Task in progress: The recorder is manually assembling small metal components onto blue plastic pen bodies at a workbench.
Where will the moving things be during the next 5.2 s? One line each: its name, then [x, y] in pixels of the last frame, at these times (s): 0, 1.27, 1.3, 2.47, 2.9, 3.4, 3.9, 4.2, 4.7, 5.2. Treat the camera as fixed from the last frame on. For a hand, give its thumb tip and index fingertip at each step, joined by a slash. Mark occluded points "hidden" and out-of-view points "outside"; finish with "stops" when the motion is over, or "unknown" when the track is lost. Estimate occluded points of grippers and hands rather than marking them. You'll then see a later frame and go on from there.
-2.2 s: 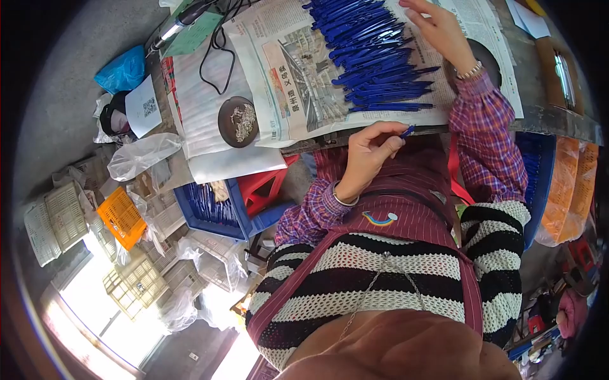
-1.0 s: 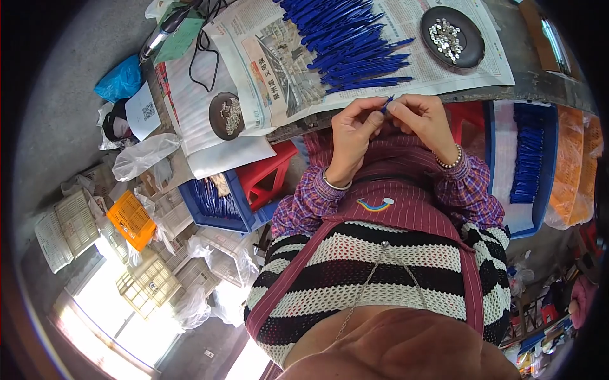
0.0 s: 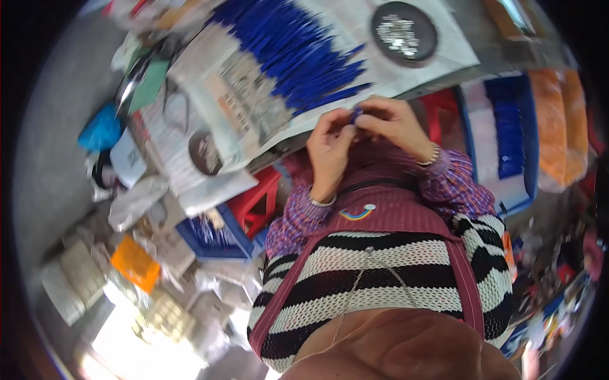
blue plastic pen body: hidden hidden hidden [340, 94] [340, 94] [342, 92] [353, 80] [341, 79] [363, 73] [348, 91]
left hand: [352, 127]/[347, 112] [363, 132]/[367, 119] [363, 132]/[367, 120] [226, 161]/[224, 153] [218, 157]/[209, 152] [211, 156]/[207, 152] [187, 143]/[188, 143] [201, 133]/[198, 132] [288, 106]/[280, 98] [332, 98]/[329, 87]
right hand: [361, 119]/[356, 114] [508, 178]/[513, 173] [510, 182]/[515, 175] [381, 89]/[376, 78] [368, 89]/[362, 79] [368, 98]/[367, 92] [372, 86]/[372, 78] [359, 84]/[359, 76] [366, 84]/[354, 79] [360, 97]/[347, 92]

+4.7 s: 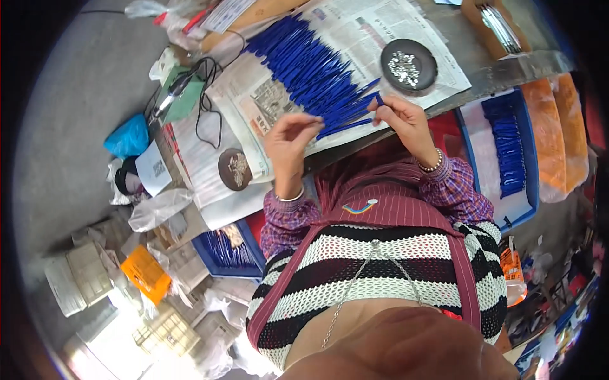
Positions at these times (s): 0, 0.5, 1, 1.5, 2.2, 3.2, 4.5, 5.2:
blue plastic pen body: [379, 100] [366, 115] [366, 123] [366, 124] [364, 125] [355, 131] [352, 125] [363, 129]
left hand: [316, 127]/[310, 119] [353, 121]/[351, 111] [357, 126]/[352, 114] [356, 125]/[350, 114] [358, 128]/[352, 118] [348, 129]/[347, 120] [350, 131]/[348, 120] [358, 137]/[362, 124]
right hand: [381, 109]/[371, 105] [376, 120]/[366, 116] [371, 133]/[366, 119] [368, 136]/[368, 122] [368, 136]/[370, 123] [375, 140]/[373, 130] [408, 98]/[407, 94] [373, 127]/[367, 126]

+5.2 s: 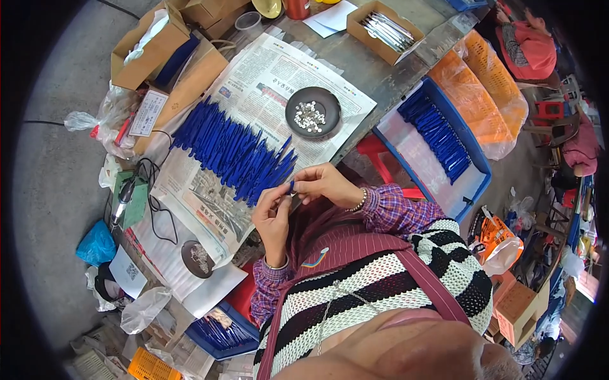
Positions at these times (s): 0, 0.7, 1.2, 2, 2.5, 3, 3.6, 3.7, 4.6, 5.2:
blue plastic pen body: [290, 189] [291, 192] [301, 187] [298, 183] [299, 182] stops
left hand: [287, 199]/[286, 187] [292, 192]/[291, 182] [299, 196]/[299, 185] [296, 193]/[294, 180] [298, 192]/[296, 180] stops
right hand: [296, 185]/[292, 185] [306, 180]/[301, 178] [307, 185]/[307, 181] [305, 181]/[303, 177] [307, 180]/[302, 177] [306, 180]/[304, 181] [306, 183]/[306, 182] [306, 182]/[305, 181] [313, 166]/[311, 162] [312, 173]/[309, 168]

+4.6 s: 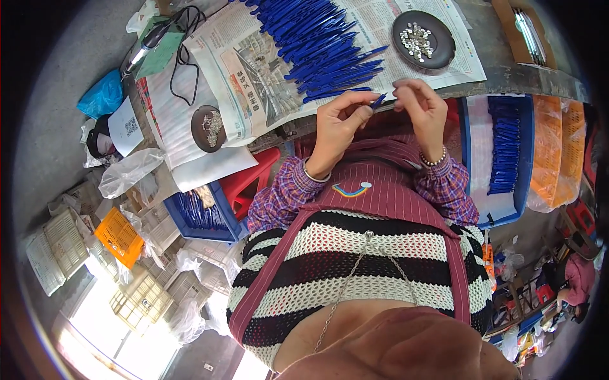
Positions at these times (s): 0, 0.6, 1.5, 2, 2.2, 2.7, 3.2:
blue plastic pen body: [377, 103] [376, 102] [377, 108] [376, 102] [376, 103] [425, 103] [482, 148]
left hand: [370, 111]/[375, 98] [371, 109]/[374, 97] [375, 115]/[376, 103] [372, 110]/[372, 96] [372, 111]/[371, 97] [332, 88]/[346, 84] [326, 95]/[338, 74]
right hand: [398, 90]/[396, 84] [391, 96]/[390, 88] [385, 107]/[385, 117] [387, 102]/[381, 99] [382, 106]/[377, 99] [442, 84]/[426, 82] [493, 130]/[489, 122]

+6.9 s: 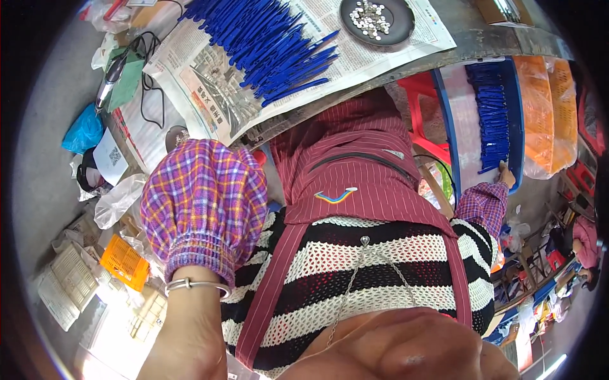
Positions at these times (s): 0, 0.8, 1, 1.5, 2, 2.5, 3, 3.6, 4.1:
blue plastic pen body: [491, 169] [483, 115] [477, 91] [434, 1] [435, 5] stops
blue plastic pen body: hidden hidden hidden hidden hidden hidden [481, 168] [486, 174] [418, 89]
right hand: [501, 161]/[500, 169] [494, 163]/[496, 169] [513, 148]/[516, 146] [438, 8]/outside [445, 15]/[442, 3] [512, 120]/[514, 114] [489, 161]/[490, 166] [494, 171]/[496, 170] [423, 94]/[423, 81]

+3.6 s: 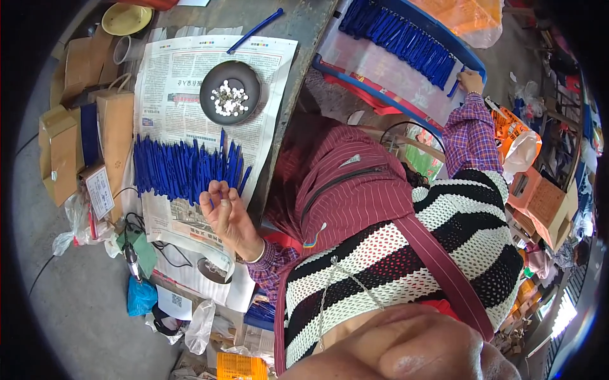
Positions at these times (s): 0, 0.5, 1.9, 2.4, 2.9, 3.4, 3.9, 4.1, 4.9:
blue plastic pen body: [456, 85] [300, 116] [282, 153] [285, 155] [273, 156] [309, 122] [451, 69] [452, 77] hidden
left hand: [229, 201]/[206, 192] [273, 171]/[255, 153] [289, 168]/[281, 153] [292, 169]/[284, 155] [281, 168]/[269, 155] [285, 169]/[276, 158] [283, 168]/[282, 161] [286, 167]/[285, 160] [290, 169]/[286, 159]
right hand: [458, 75]/[460, 72] [305, 118]/[298, 104] [286, 148]/[285, 144] [290, 151]/[297, 153] [277, 147]/[281, 151] [317, 95]/[309, 100] [463, 56]/[461, 56] [459, 62]/[457, 63] [450, 47]/[451, 44]

